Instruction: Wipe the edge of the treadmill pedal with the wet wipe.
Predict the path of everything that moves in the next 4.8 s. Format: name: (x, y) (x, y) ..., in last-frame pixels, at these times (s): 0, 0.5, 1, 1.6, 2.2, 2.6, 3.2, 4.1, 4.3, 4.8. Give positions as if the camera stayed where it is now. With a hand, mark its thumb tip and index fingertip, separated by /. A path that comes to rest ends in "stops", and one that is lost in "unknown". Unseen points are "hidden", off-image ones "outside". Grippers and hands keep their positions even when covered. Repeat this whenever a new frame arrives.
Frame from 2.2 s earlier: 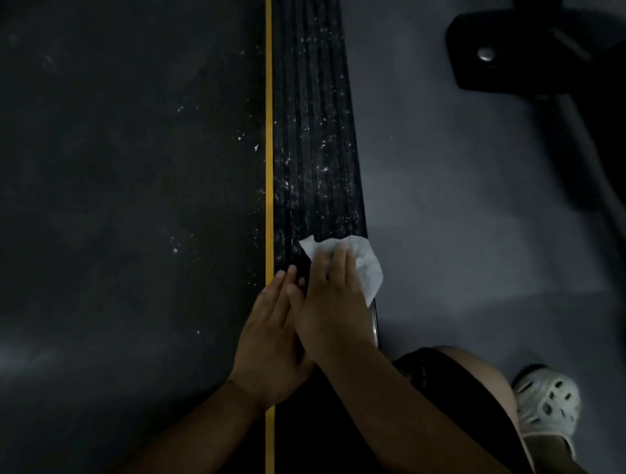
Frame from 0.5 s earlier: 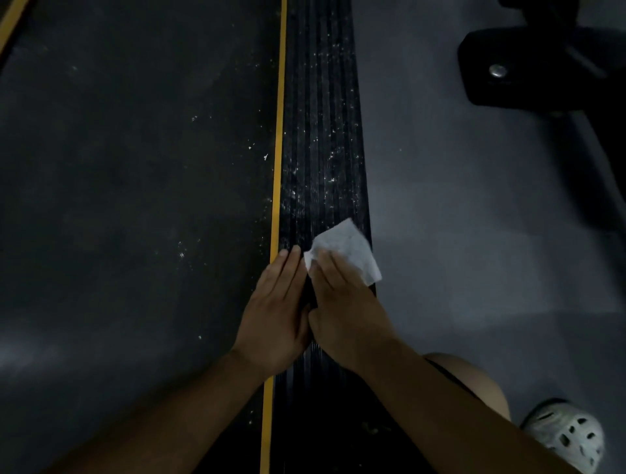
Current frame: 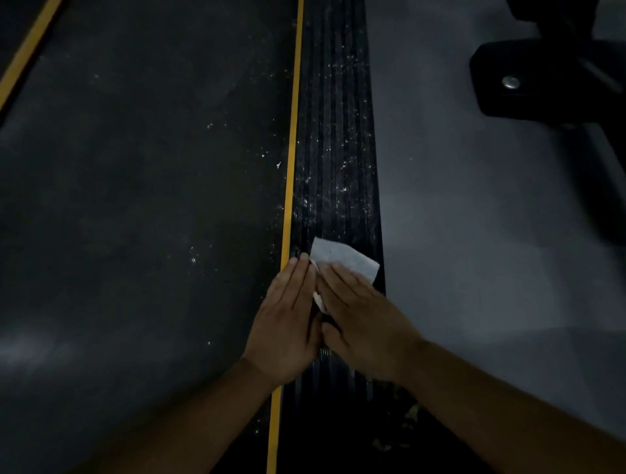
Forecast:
white wet wipe: (340, 264) (351, 232) (342, 266) (338, 250) (333, 243) (312, 220) (298, 233) (311, 272) (302, 262) (337, 268)
left hand: (318, 311)/(310, 266) (319, 310)/(310, 267) (319, 308)/(309, 265) (320, 306)/(309, 265) (318, 303)/(307, 264) (321, 319)/(296, 284) (318, 307)/(283, 279) (346, 308)/(283, 298) (346, 306)/(286, 299) (337, 307)/(285, 301)
right hand: (323, 321)/(321, 272) (335, 285)/(340, 237) (340, 316)/(331, 269) (351, 285)/(341, 278) (339, 286)/(326, 251) (317, 273)/(308, 233) (314, 282)/(290, 245) (342, 291)/(298, 285) (325, 287)/(286, 276) (378, 296)/(333, 282)

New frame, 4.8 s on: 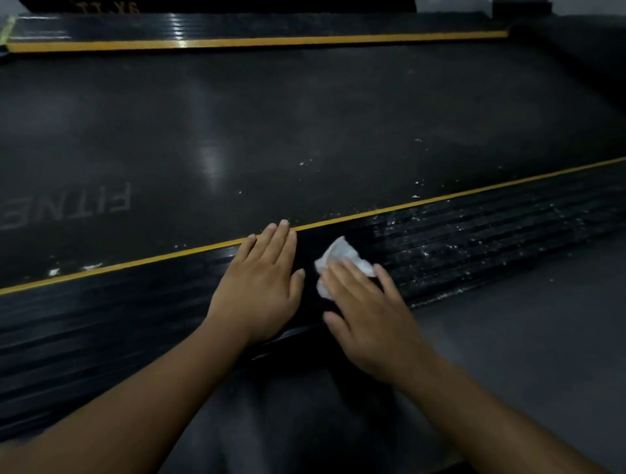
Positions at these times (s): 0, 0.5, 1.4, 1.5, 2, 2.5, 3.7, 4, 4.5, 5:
white wet wipe: (339, 262) (361, 268) (375, 217) (370, 233) (376, 252) (356, 292) (372, 270) (359, 263) (369, 261) (390, 257)
left hand: (301, 268)/(291, 227) (312, 262)/(301, 228) (319, 260)/(307, 220) (319, 259)/(307, 221) (342, 268)/(332, 227) stops
right hand: (328, 314)/(325, 269) (327, 317)/(343, 275) (347, 246)/(355, 210) (346, 270)/(343, 231) (384, 265)/(369, 237) (328, 349)/(342, 284) (368, 290)/(371, 262) (379, 273)/(365, 269) (362, 290)/(366, 259) (386, 281)/(381, 271)

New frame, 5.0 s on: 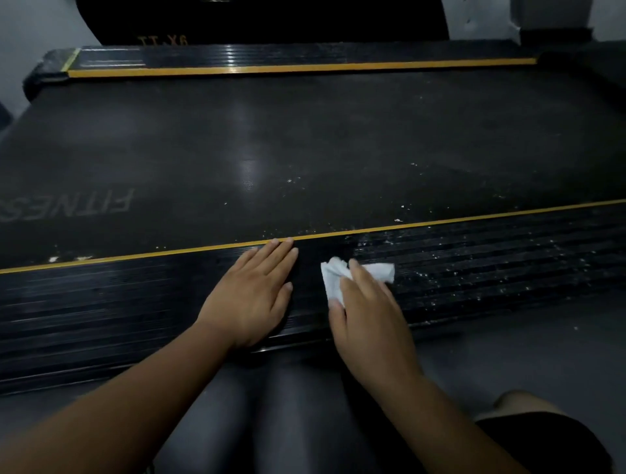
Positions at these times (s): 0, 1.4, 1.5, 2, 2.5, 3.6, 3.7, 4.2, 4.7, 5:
white wet wipe: (347, 278) (345, 271) (329, 288) (365, 271) (351, 249) (343, 260) (358, 265) (362, 280) (374, 294) (365, 288)
left hand: (290, 280)/(296, 241) (293, 284)/(297, 246) (293, 283)/(298, 245) (303, 286)/(303, 244) (313, 294)/(311, 247) (321, 304)/(314, 246) (321, 303)/(314, 246) (319, 310)/(318, 254) (324, 310)/(324, 254) (330, 307)/(329, 253)
right hand: (335, 301)/(341, 291) (299, 312)/(332, 272) (287, 343)/(316, 292) (323, 310)/(350, 266) (322, 275)/(336, 238) (325, 290)/(327, 257) (345, 295)/(345, 263) (334, 320)/(351, 281) (346, 334)/(361, 292) (339, 325)/(352, 285)

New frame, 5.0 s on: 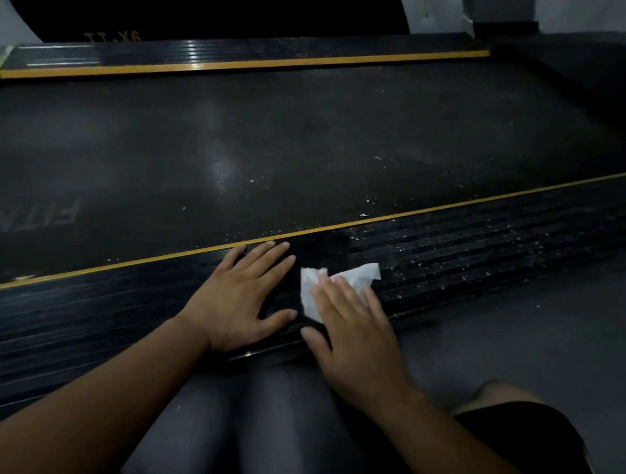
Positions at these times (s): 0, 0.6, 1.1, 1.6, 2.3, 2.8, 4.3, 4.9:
white wet wipe: (331, 286) (315, 267) (325, 269) (322, 251) (312, 239) (336, 230) (342, 266) (330, 277)
right hand: (305, 327)/(319, 285) (315, 262)/(321, 237) (335, 278)/(315, 257) (329, 266)/(318, 261) (297, 274)/(301, 244) (316, 254)/(326, 226) (316, 298)/(325, 259) (317, 317)/(321, 275)

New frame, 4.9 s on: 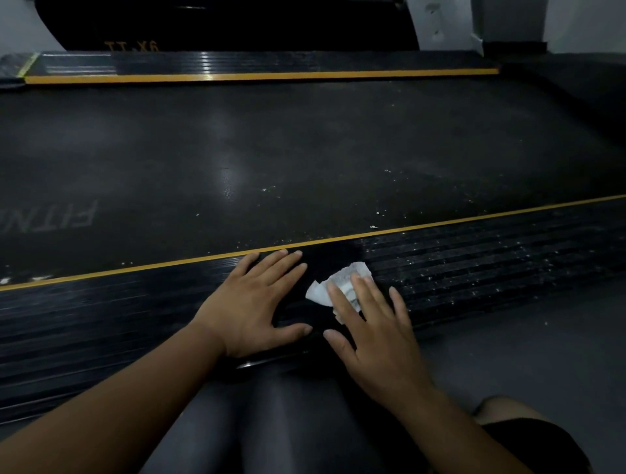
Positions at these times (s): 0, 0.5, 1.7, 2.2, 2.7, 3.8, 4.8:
white wet wipe: (340, 288) (336, 257) (339, 251) (369, 237) (351, 258) (369, 292) (380, 279)
left hand: (311, 324)/(306, 256) (311, 325)/(306, 257) (316, 319)/(309, 253) (329, 313)/(318, 247) (329, 311)/(318, 247) (326, 308)/(326, 256) (326, 302)/(329, 255)
right hand: (327, 328)/(331, 286) (317, 289)/(329, 257) (317, 281)/(322, 246) (349, 253)/(360, 228) (329, 291)/(334, 255) (349, 334)/(356, 292) (357, 311)/(366, 276)

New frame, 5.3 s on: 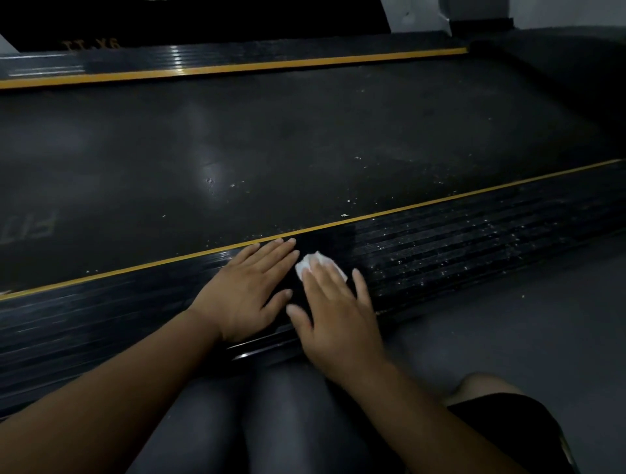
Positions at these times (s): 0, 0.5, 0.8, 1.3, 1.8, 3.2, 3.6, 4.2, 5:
white wet wipe: (318, 267) (345, 243) (345, 242) (330, 236) (356, 222) (357, 247) (339, 264) (337, 277) (355, 284)
right hand: (293, 304)/(304, 265) (327, 270)/(334, 238) (328, 270)/(335, 238) (304, 260)/(316, 230) (337, 239)/(350, 217) (322, 276)/(342, 239) (307, 297)/(322, 257) (292, 329)/(319, 286) (339, 326)/(336, 292)

